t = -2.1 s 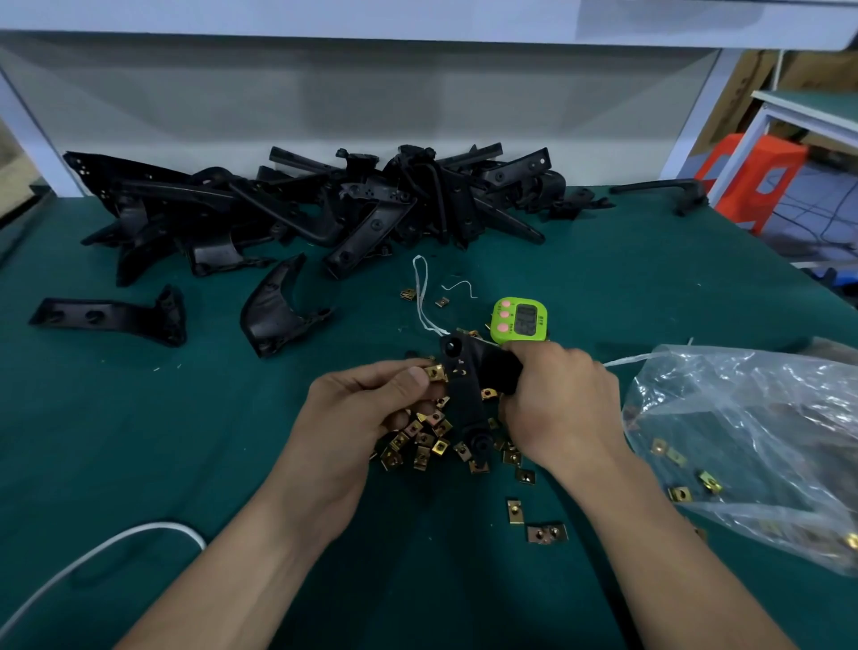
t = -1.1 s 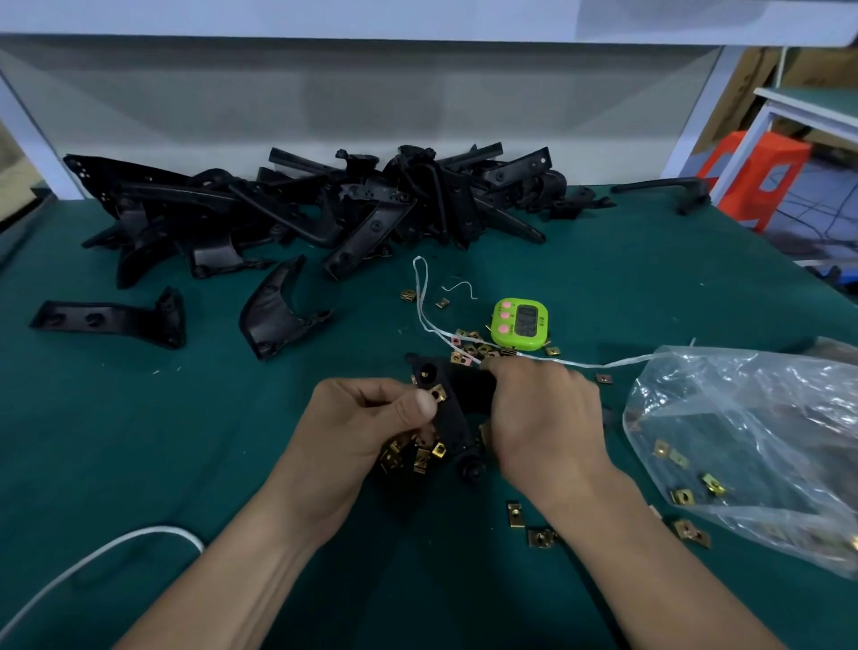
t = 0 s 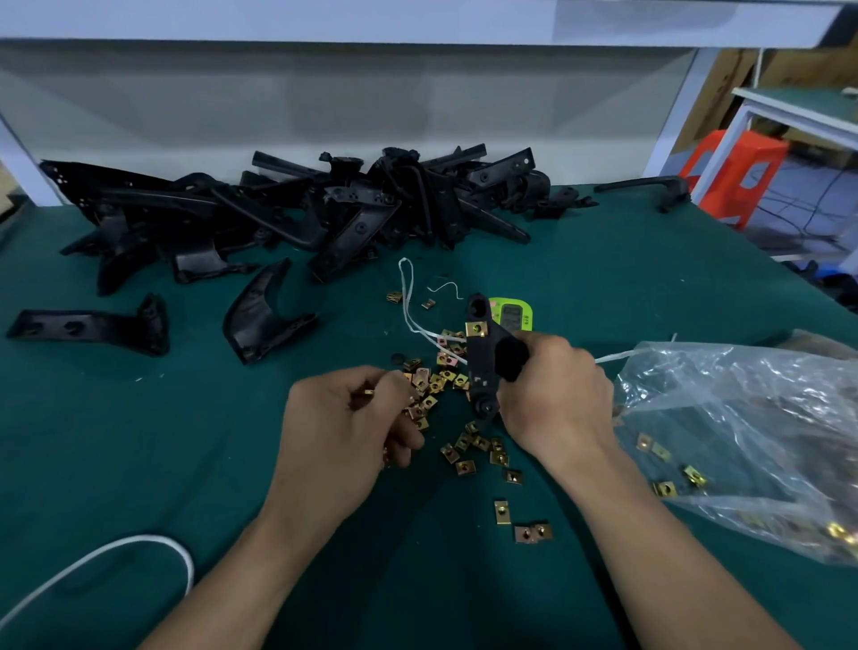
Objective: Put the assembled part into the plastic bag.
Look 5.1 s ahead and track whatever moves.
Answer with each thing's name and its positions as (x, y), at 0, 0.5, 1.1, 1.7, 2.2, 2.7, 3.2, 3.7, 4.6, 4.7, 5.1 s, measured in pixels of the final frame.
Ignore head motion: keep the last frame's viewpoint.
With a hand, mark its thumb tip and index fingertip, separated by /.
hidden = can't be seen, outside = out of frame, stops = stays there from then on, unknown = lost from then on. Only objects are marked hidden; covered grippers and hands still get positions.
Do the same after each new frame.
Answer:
black plastic bracket: (493, 354) (480, 368) (471, 376) (463, 389) (457, 384) (464, 376) (602, 366) outside hidden hidden hidden
brass sheet-metal clip: (476, 328) (463, 341) (451, 353) (437, 374) (434, 359) (438, 364) (548, 314) hidden hidden hidden hidden
brass sheet-metal clip: hidden (433, 389) (444, 412) (446, 426) (452, 412) (453, 412) (519, 361) hidden hidden hidden hidden
left hand: (395, 376)/(410, 407) (431, 387)/(440, 403) (444, 413)/(457, 409) (439, 424)/(444, 439) (449, 413)/(424, 457) (448, 417)/(439, 422) (550, 372)/(561, 376) outside (547, 308)/(559, 300) (475, 314)/(485, 305) (385, 375)/(378, 351)
right hand: (514, 378)/(504, 360) (501, 388)/(493, 360) (499, 387)/(491, 363) (511, 389)/(490, 373) (475, 409)/(479, 384) (505, 393)/(495, 372) (596, 445)/(581, 415) outside (634, 335)/(605, 318) (583, 328)/(555, 306) (443, 268)/(466, 236)

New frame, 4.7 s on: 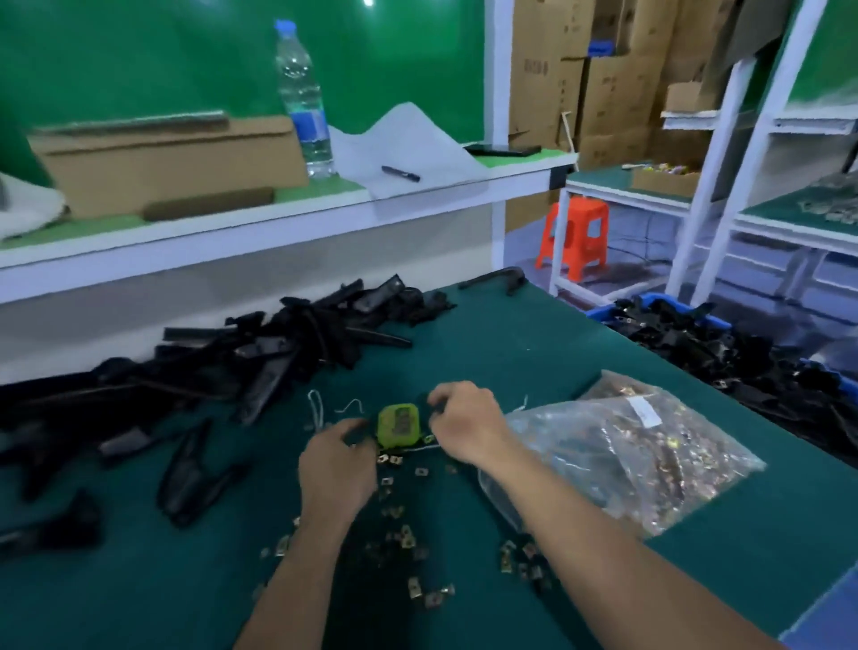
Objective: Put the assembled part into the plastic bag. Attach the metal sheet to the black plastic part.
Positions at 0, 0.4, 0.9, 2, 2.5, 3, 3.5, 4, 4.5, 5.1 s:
black plastic bracket: hidden hidden (320, 328) (327, 460) (339, 417) (310, 438) (321, 429) (317, 437) (315, 441) (317, 444)
left hand: (366, 431)/(374, 421) (306, 501)/(299, 481) (307, 494)/(302, 487) (294, 491)/(305, 491) (308, 487)/(312, 475) (307, 478)/(307, 517) (305, 477)/(316, 511) (317, 490)/(317, 503) (314, 503)/(318, 487) (314, 514)/(327, 492)
right hand: (445, 419)/(425, 406) (342, 394)/(357, 360) (321, 359)/(327, 334) (350, 470)/(355, 461) (337, 450)/(355, 459) (314, 509)/(313, 507) (314, 498)/(316, 500) (317, 500)/(326, 496) (319, 504)/(322, 501) (327, 505)/(324, 503)

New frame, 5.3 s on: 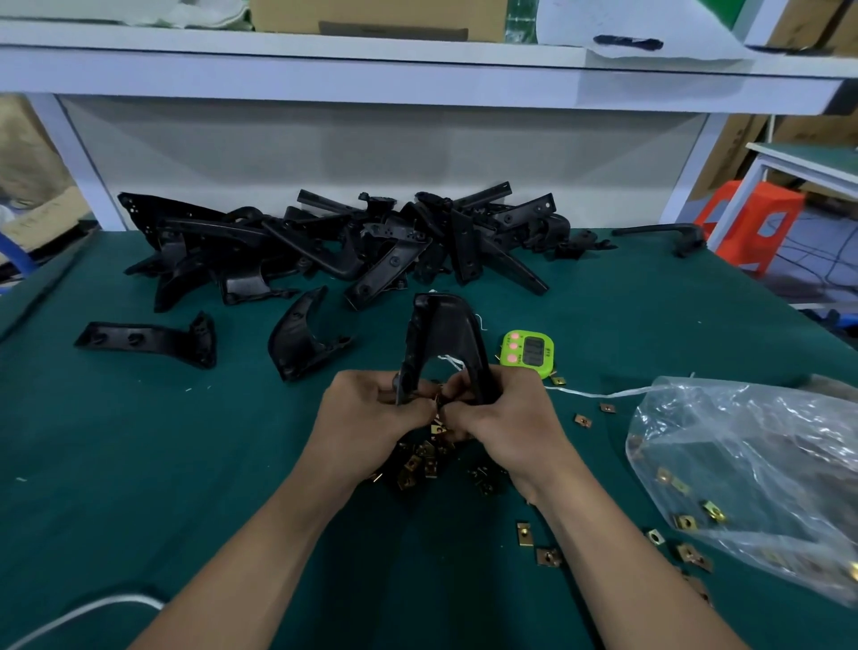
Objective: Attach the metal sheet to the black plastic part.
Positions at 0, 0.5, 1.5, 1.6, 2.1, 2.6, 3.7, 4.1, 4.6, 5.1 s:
black plastic bracket: (453, 334) (472, 361) (490, 340) (490, 336) (488, 340) (492, 352) (447, 374) (459, 363) (479, 333) (500, 344)
left hand: (434, 408)/(444, 396) (442, 427)/(439, 417) (452, 398)/(441, 399) (446, 400)/(441, 399) (450, 399)/(443, 392) (446, 396)/(446, 401) (399, 402)/(408, 403) (405, 402)/(406, 412) (434, 409)/(451, 389) (458, 390)/(448, 389)
right hand: (444, 415)/(446, 403) (440, 434)/(440, 416) (443, 402)/(452, 391) (443, 407)/(451, 394) (443, 394)/(448, 392) (448, 391)/(454, 398) (460, 418)/(477, 422) (468, 415)/(489, 420) (469, 396)/(483, 401) (466, 383)/(475, 382)

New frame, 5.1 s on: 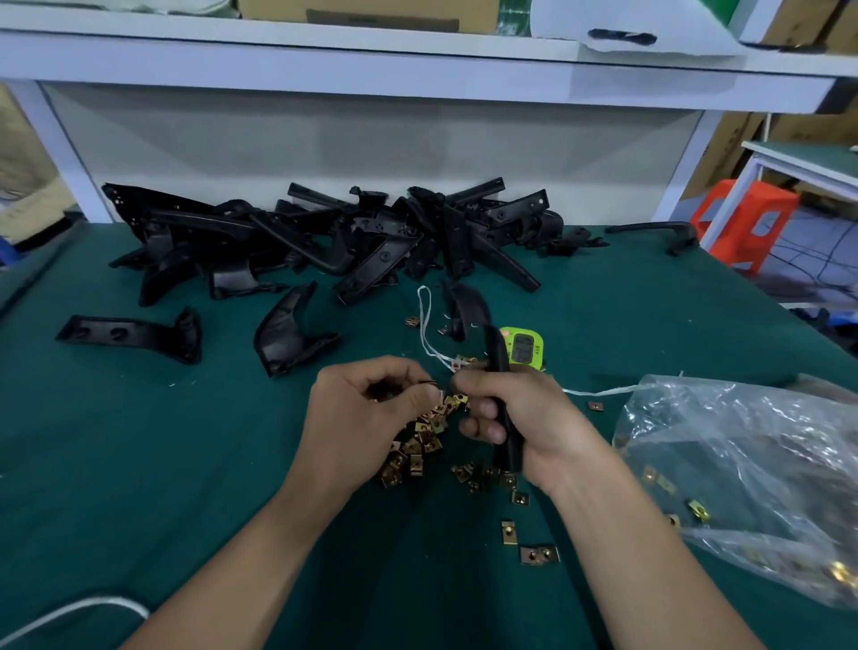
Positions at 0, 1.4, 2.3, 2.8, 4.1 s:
black plastic bracket: (488, 342) (471, 353) (451, 375) (447, 381) (502, 350)
brass sheet-metal clip: (432, 386) (407, 369) (417, 375) (415, 377) (497, 330)
left hand: (443, 388)/(434, 387) (400, 365)/(409, 361) (416, 385)/(417, 368) (409, 379)/(410, 357) (396, 376)/(407, 344)
right hand: (453, 380)/(462, 380) (429, 387)/(472, 342) (440, 420)/(435, 399) (440, 420)/(434, 403) (510, 402)/(503, 383)

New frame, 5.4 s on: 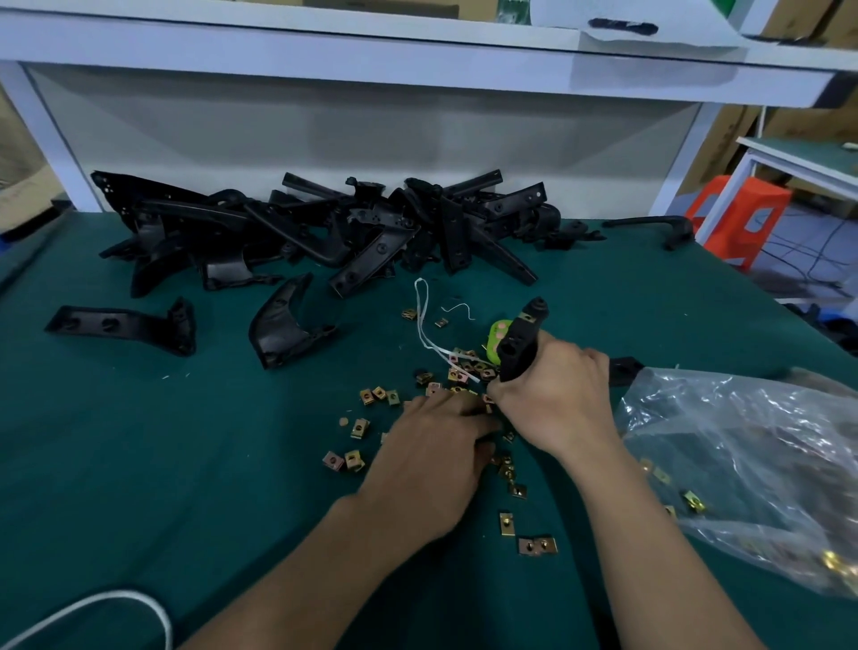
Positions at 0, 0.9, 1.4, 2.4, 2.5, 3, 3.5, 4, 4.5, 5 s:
black plastic bracket: (523, 342) (476, 362) (471, 363) (457, 375) (456, 373) (451, 372) (448, 372) (448, 372) (438, 382) (435, 382)
brass sheet-metal clip: (527, 318) (465, 340) (460, 342) (447, 355) (446, 353) (443, 352) (440, 355) (440, 353) (426, 359) (424, 360)
brass sheet-metal clip: hidden (446, 396) (444, 389) (443, 392) (441, 392) (428, 392) (433, 394) hidden hidden hidden
left hand: (492, 435)/(507, 414) (444, 409)/(446, 378) (433, 381)/(454, 393) (435, 381)/(439, 406) (443, 392)/(452, 391) (456, 403)/(475, 386) (452, 408)/(440, 323) (442, 385)/(453, 396) (427, 403)/(431, 412) (424, 404)/(429, 409)
right hand: (497, 378)/(517, 368) (449, 399)/(471, 396) (460, 400)/(472, 398) (459, 407)/(460, 401) (455, 403)/(458, 398) (462, 395)/(458, 394) (457, 404)/(459, 393) (449, 413)/(452, 402) (439, 417)/(446, 410) (436, 423)/(444, 413)

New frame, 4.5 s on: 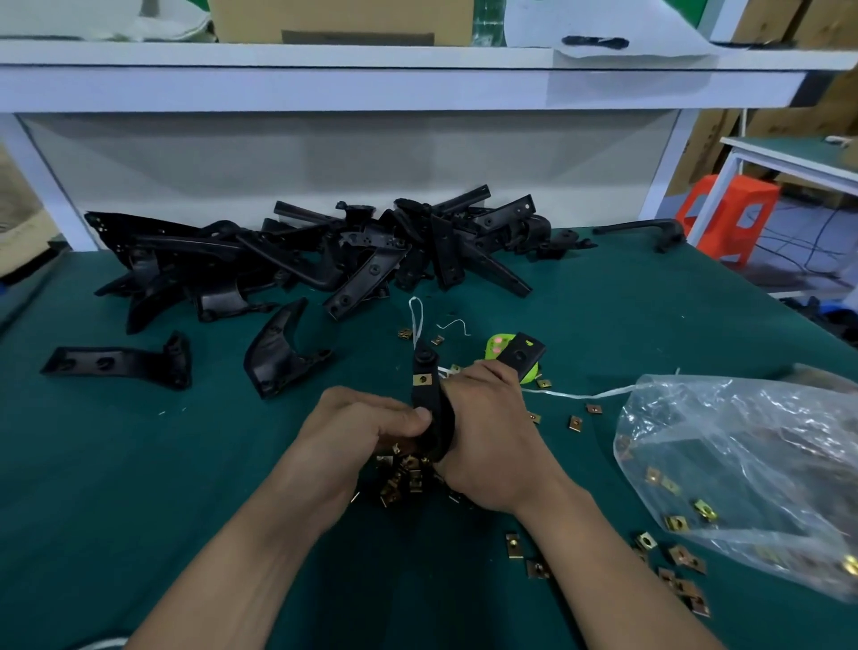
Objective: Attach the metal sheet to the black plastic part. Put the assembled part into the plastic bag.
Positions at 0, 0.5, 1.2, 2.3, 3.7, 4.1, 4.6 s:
black plastic bracket: (436, 402) (433, 402) (431, 415) (462, 353) hidden hidden hidden
brass sheet-metal clip: (422, 379) (420, 380) (416, 397) (456, 330) hidden hidden hidden
left hand: (425, 424)/(430, 433) (423, 426)/(427, 431) (432, 444)/(430, 458) (440, 380)/(458, 389) (622, 327)/(658, 313) (359, 407)/(364, 384) (373, 440)/(382, 404)
right hand: (438, 438)/(445, 430) (436, 444)/(443, 433) (428, 453)/(439, 446) (482, 405)/(478, 373) (751, 344)/(736, 325) (452, 308)/(464, 279) (347, 257)/(396, 245)

